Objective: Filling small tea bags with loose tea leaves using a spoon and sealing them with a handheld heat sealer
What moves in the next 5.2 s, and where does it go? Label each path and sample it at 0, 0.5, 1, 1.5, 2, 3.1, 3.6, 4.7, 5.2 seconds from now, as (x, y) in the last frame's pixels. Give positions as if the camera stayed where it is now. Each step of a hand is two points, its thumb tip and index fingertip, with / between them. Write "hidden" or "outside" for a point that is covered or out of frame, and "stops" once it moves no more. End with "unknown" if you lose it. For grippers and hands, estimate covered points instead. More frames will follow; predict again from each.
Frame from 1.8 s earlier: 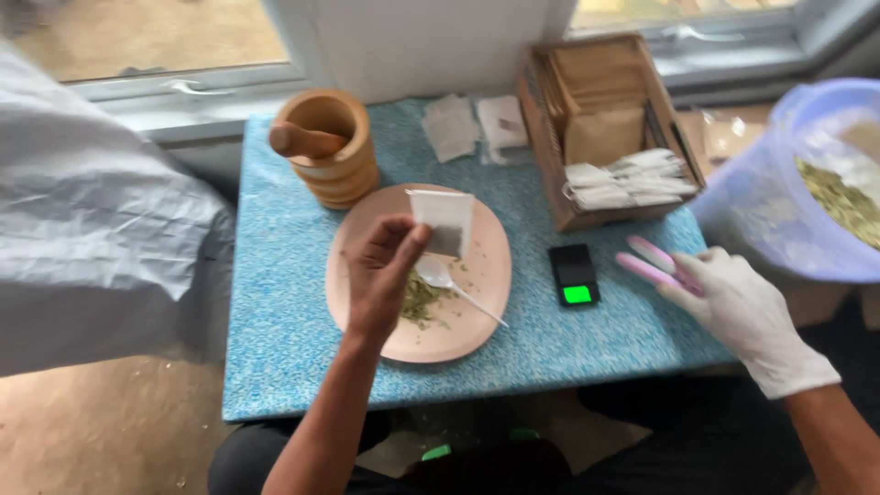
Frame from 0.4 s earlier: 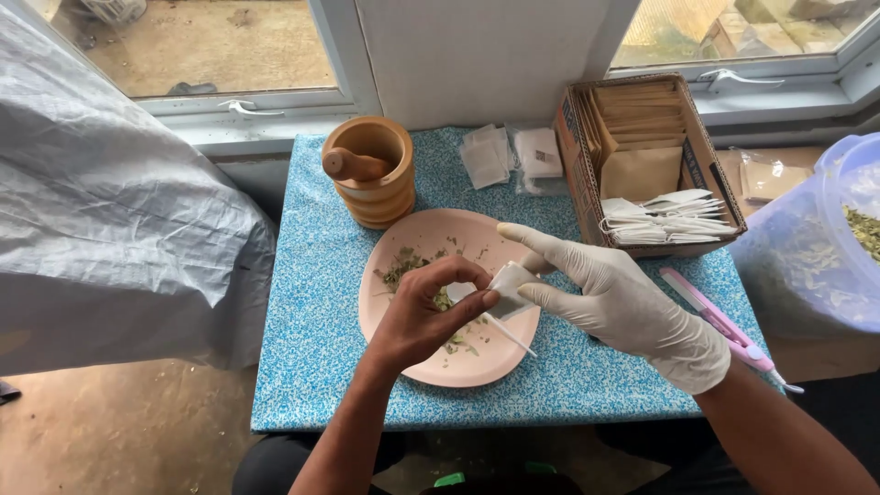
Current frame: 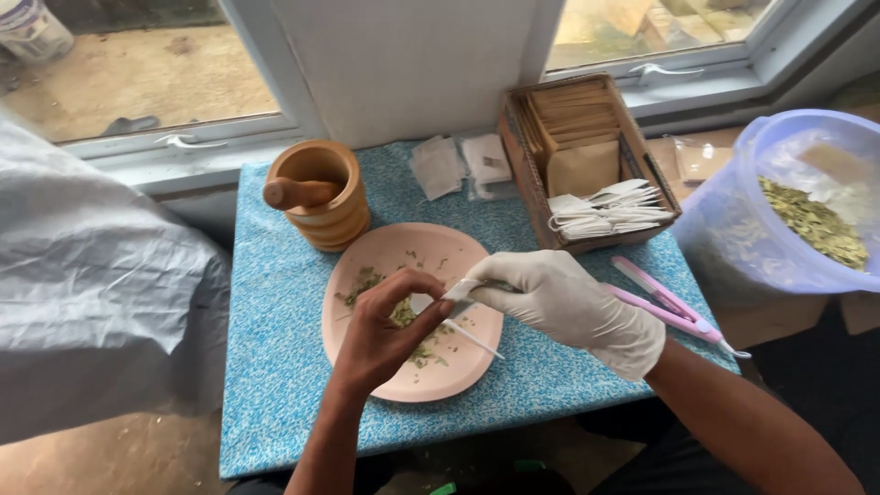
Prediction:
filled white tea bag: (459, 296) (592, 170) (605, 183) hidden hidden hidden hidden (593, 180) (593, 180)
left hand: (455, 307)/(446, 299) (372, 283)/(375, 281) (333, 267)/(345, 270) (319, 267)/(334, 271) (326, 269)/(339, 273) (321, 277)/(333, 280) (298, 281)/(328, 283) (305, 278)/(330, 277) (299, 274)/(324, 276)
right hand: (466, 291)/(450, 285) (620, 165)/(607, 160) (617, 176)/(621, 176) (595, 199)/(601, 198) (580, 199)/(596, 193) (591, 191)/(592, 206) (596, 186)/(592, 188) (623, 164)/(608, 153) (478, 314)/(477, 306)

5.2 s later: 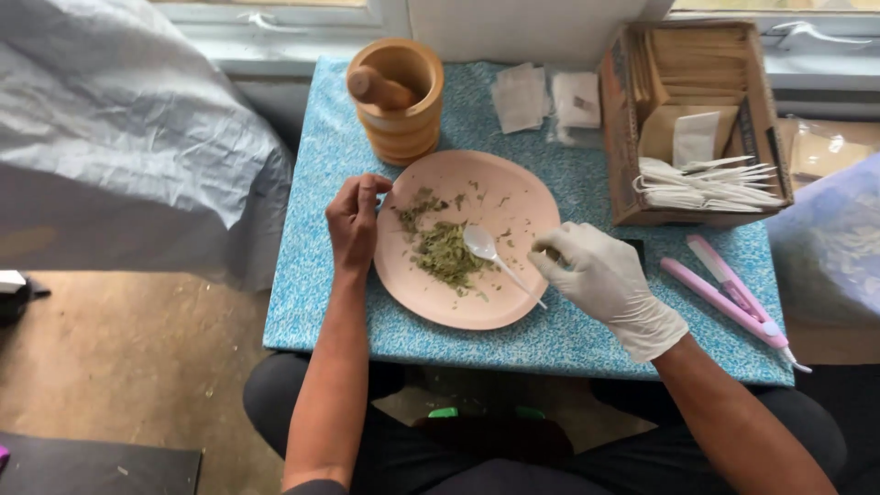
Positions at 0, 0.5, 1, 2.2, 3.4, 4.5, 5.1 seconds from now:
white plastic spoon: (499, 263) (501, 249) (528, 204) (461, 205) (520, 245) stops
right hand: (535, 256)/(537, 248) (516, 262)/(524, 255) (541, 207)/(540, 206) (474, 211)/(469, 205) (546, 241)/(519, 238) (542, 238)/(512, 239) (537, 238)/(511, 242)

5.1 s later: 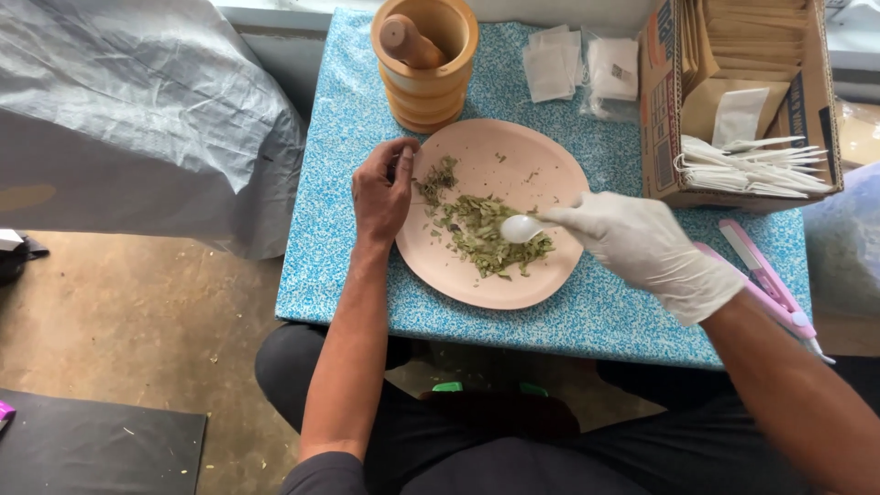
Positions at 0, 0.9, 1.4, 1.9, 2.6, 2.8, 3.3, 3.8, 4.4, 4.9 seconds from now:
white plastic spoon: (542, 224) (513, 205) (489, 218) (482, 220) (483, 186) (505, 201) (495, 201) (485, 212) (492, 180) (537, 215)
right hand: (570, 215)/(540, 218) (536, 200)/(516, 197) (518, 214)/(495, 211) (504, 211)/(494, 210) (508, 181)/(491, 178) (525, 192)/(506, 192) (522, 193)/(495, 189) (510, 202)/(488, 201) (516, 173)/(495, 169) (554, 212)/(540, 204)

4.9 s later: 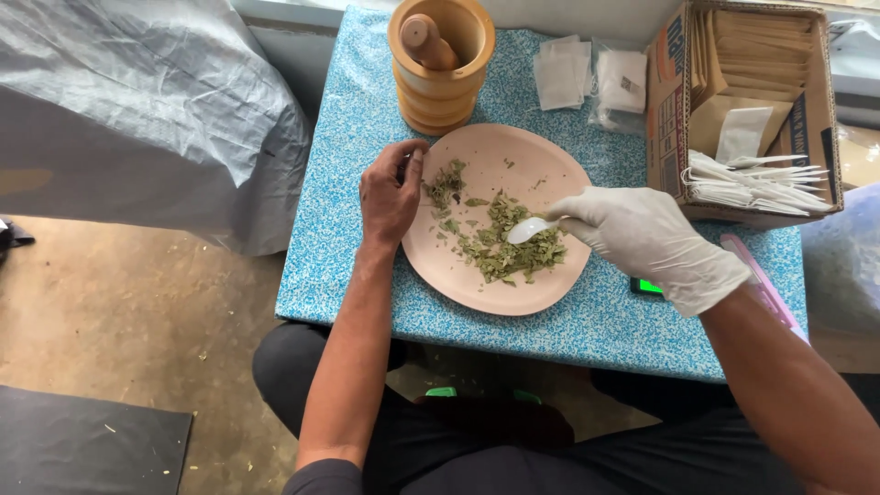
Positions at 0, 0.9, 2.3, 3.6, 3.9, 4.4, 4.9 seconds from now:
white plastic spoon: (546, 224) (519, 209) (518, 212) (514, 199) (496, 193) (487, 208) (485, 225)
right hand: (563, 222)/(548, 213) (533, 200)/(526, 203) (534, 204)/(523, 202) (536, 193)/(520, 189) (514, 185)/(501, 183) (506, 195)/(492, 198) (500, 212)/(492, 215)

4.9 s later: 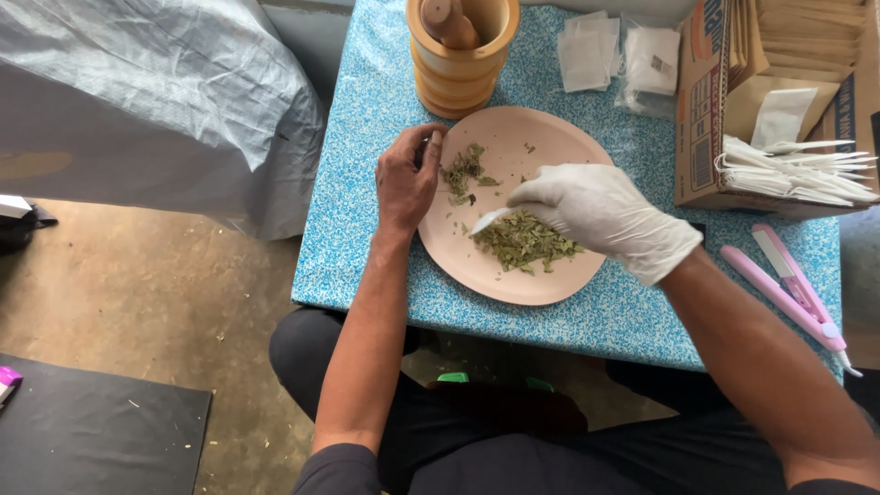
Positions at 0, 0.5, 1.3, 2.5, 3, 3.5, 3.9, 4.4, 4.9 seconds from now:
white plastic spoon: (505, 212) (615, 182) (549, 199) (525, 175) (522, 144) (548, 175) (590, 212) (610, 194) (570, 195)
right hand: (521, 199)/(512, 201) (633, 184)/(623, 177) (580, 190)/(555, 191) (548, 173)/(539, 171) (546, 141)/(529, 140) (576, 172)/(557, 167) (621, 213)/(603, 206) (638, 204)/(620, 183) (577, 207)/(580, 192)

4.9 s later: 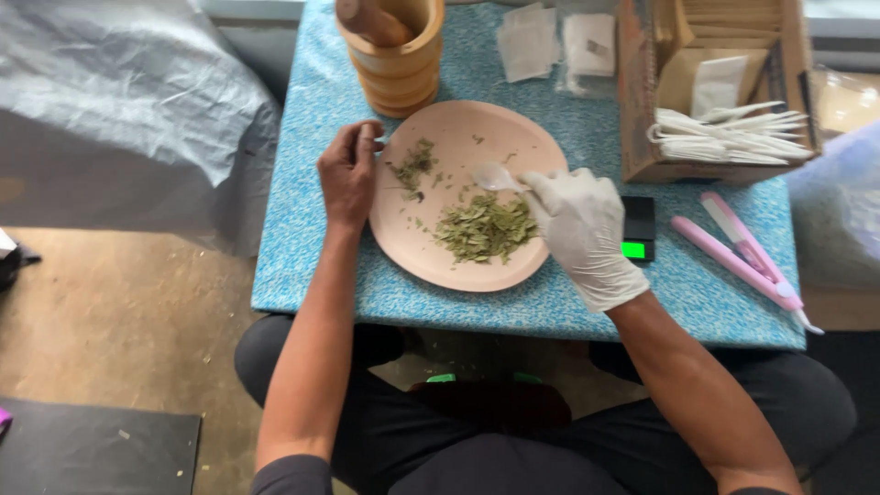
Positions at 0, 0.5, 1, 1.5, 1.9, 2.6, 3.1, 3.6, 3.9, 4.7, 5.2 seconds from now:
empty white tea bag: hidden hidden hidden (535, 37) (538, 22) (510, 221) (514, 224) (506, 224) (513, 230) (516, 234) (508, 226)
left hand: (368, 126)/(380, 123) (361, 123)/(374, 121) (308, 101)/(327, 95) (321, 107)/(334, 99) (394, 141)/(394, 120) (517, 235)/(514, 216) (499, 213)/(503, 213) (494, 214)/(503, 216) (502, 217)/(511, 221) (529, 254)/(539, 213) (517, 250)/(526, 205)
right hand: (523, 196)/(525, 181) (562, 118)/(560, 110) (541, 65)/(532, 62) (551, 57)/(543, 74) outside (524, 223)/(529, 147) (536, 229)/(536, 173) (536, 224)/(535, 209) (531, 239)/(524, 227) (534, 231)/(526, 227) (527, 234)/(518, 220)

